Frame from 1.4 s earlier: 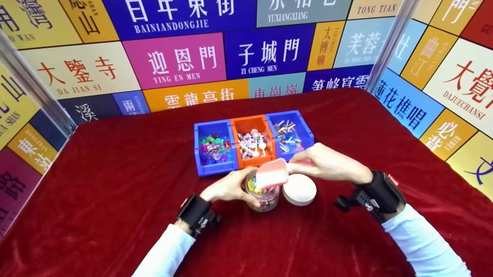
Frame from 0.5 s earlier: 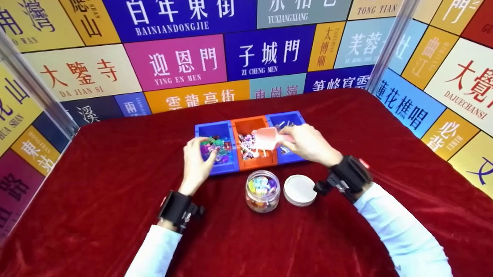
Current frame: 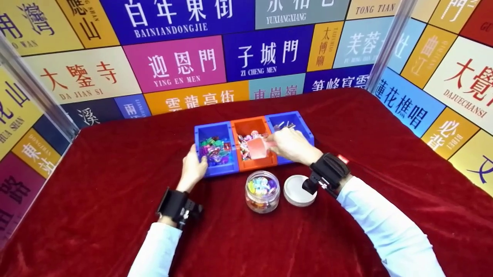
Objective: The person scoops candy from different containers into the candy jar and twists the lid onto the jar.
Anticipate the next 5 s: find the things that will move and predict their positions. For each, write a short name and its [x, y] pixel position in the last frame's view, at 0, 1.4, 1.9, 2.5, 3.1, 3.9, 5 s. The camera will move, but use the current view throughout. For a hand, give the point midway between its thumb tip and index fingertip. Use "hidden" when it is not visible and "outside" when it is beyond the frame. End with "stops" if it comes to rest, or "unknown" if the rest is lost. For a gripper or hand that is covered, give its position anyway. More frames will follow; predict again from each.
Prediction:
pink plastic scoop: [261, 146] [257, 143] [258, 146] [260, 144] [265, 142] [271, 141] [284, 167]
left hand: [204, 146] [202, 148] [203, 148] [203, 148] [204, 148] [229, 140] [264, 181]
right hand: [270, 142] [267, 143] [266, 146] [270, 146] [276, 143] [286, 143] [302, 166]

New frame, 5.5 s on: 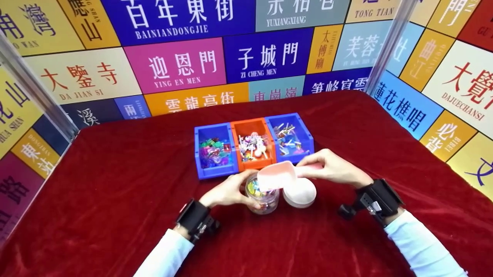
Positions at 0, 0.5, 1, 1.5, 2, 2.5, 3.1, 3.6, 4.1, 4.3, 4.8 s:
pink plastic scoop: [284, 174] [284, 175] [285, 176] [285, 176] [285, 173] [299, 141] [297, 142] stops
left hand: [265, 185] [265, 185] [264, 185] [265, 185] [265, 184] [264, 184] [234, 153] [205, 150] stops
right hand: [301, 172] [301, 172] [302, 172] [302, 172] [301, 173] [310, 139] [310, 141] [304, 140] [303, 141] [302, 142] [303, 145]

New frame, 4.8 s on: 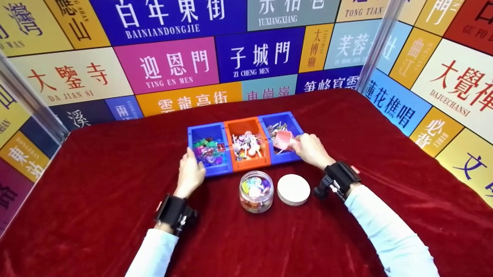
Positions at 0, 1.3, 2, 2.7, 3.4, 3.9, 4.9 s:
pink plastic scoop: [287, 141] [296, 133] [282, 161] [281, 169] [282, 171] [283, 168] [290, 144]
left hand: [200, 152] [211, 141] [256, 179] [261, 184] stops
right hand: [296, 143] [308, 136] [298, 161] [296, 167] [297, 169] [299, 169] [299, 143]

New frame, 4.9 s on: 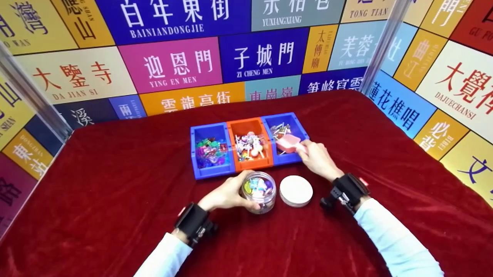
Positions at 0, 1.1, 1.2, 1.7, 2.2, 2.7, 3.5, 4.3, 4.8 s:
white round jar lid: [296, 190] [296, 190] [295, 190] [292, 185] [260, 184] stops
right hand: [302, 144] [293, 181] [293, 187] [291, 181] [261, 184] [257, 187] stops

